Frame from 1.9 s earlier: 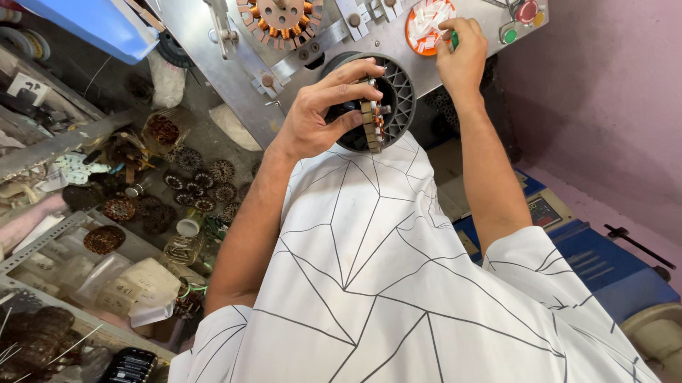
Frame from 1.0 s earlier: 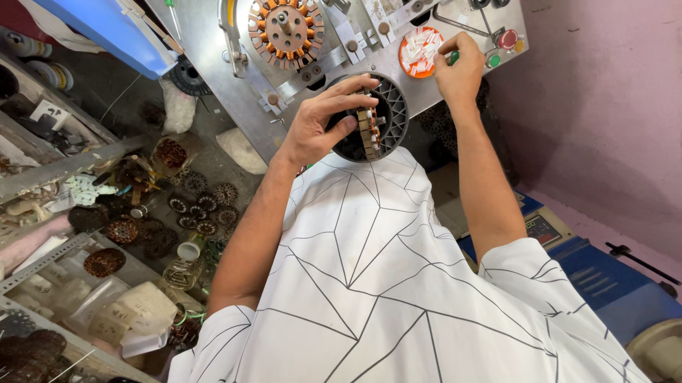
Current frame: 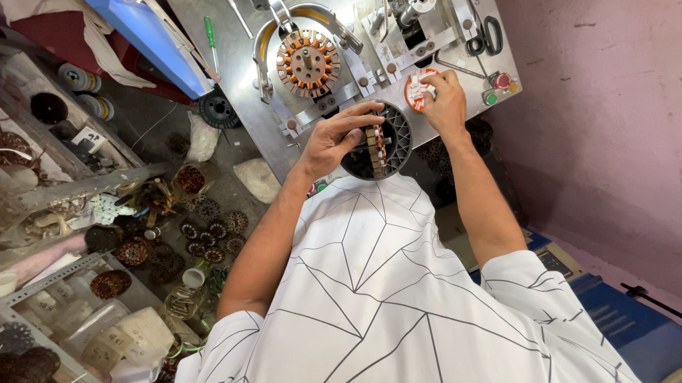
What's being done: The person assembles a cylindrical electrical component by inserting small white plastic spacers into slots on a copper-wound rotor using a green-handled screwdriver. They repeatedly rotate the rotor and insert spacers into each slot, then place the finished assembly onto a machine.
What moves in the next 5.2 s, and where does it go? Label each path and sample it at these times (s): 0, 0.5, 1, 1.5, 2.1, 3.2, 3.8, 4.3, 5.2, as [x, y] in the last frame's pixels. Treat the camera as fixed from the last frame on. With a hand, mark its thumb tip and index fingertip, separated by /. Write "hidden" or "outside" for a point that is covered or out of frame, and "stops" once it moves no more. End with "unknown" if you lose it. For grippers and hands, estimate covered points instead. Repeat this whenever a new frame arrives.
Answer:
copper-wound rotor with shaft: [376, 145] [378, 148] [376, 153] [376, 164] [371, 155] [365, 143] [375, 149] [375, 146] [369, 149]
green-handled screwdriver: hidden hidden [453, 112] [431, 165] [413, 169] [421, 174] [418, 178] [411, 173] [406, 168]
left hand: [364, 135]/[381, 120] [367, 138]/[382, 125] [384, 142]/[380, 121] [385, 149]/[380, 139] [374, 156]/[374, 150] [364, 155]/[364, 133] [373, 162]/[378, 138] [370, 152]/[377, 137] [367, 155]/[372, 139]
right hand: [427, 93]/[423, 83] [423, 95]/[423, 89] [423, 106]/[425, 97] [395, 148]/[399, 137] [391, 152]/[391, 148] [388, 154]/[393, 147] [389, 155]/[393, 149] [389, 155]/[387, 149] [385, 155]/[383, 152]

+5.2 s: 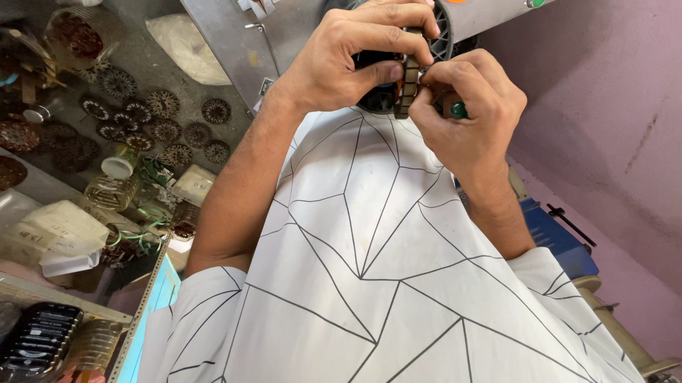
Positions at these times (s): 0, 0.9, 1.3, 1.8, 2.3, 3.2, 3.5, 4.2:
copper-wound rotor with shaft: [409, 74] [411, 75] [411, 77] [405, 77] [393, 83] [409, 76] [418, 72] [434, 68]
green-handled screwdriver: [457, 110] [459, 111] [466, 99] [490, 71] [490, 55] [465, 57] [457, 19] outside
left hand: [402, 81]/[419, 59] [409, 86]/[421, 62] [403, 80]/[424, 56] [402, 90]/[420, 54] [391, 94]/[411, 59] [395, 84]/[420, 46] [394, 86]/[409, 25] [394, 83]/[394, 56]
right hand: [427, 84]/[430, 82] [429, 86]/[432, 81] [431, 82]/[434, 78] [421, 85]/[433, 76] [413, 79]/[427, 66] [427, 77]/[435, 59] [440, 35]/[453, 6] outside

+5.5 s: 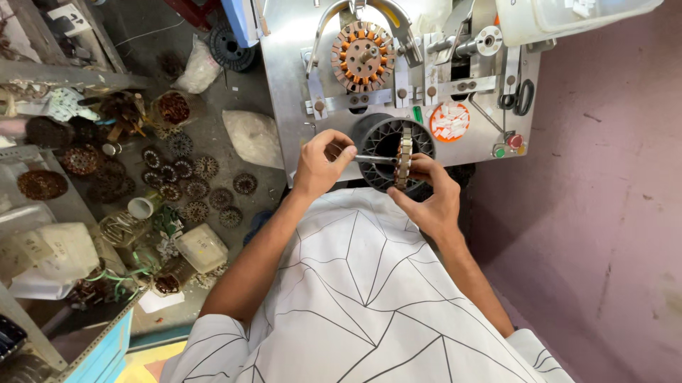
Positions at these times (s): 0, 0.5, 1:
left hand: [356, 148]/[352, 145] [401, 168]/[389, 168] [372, 157]/[360, 143]
right hand: [395, 191]/[414, 165] [415, 175]/[421, 153] [414, 173]/[433, 131]

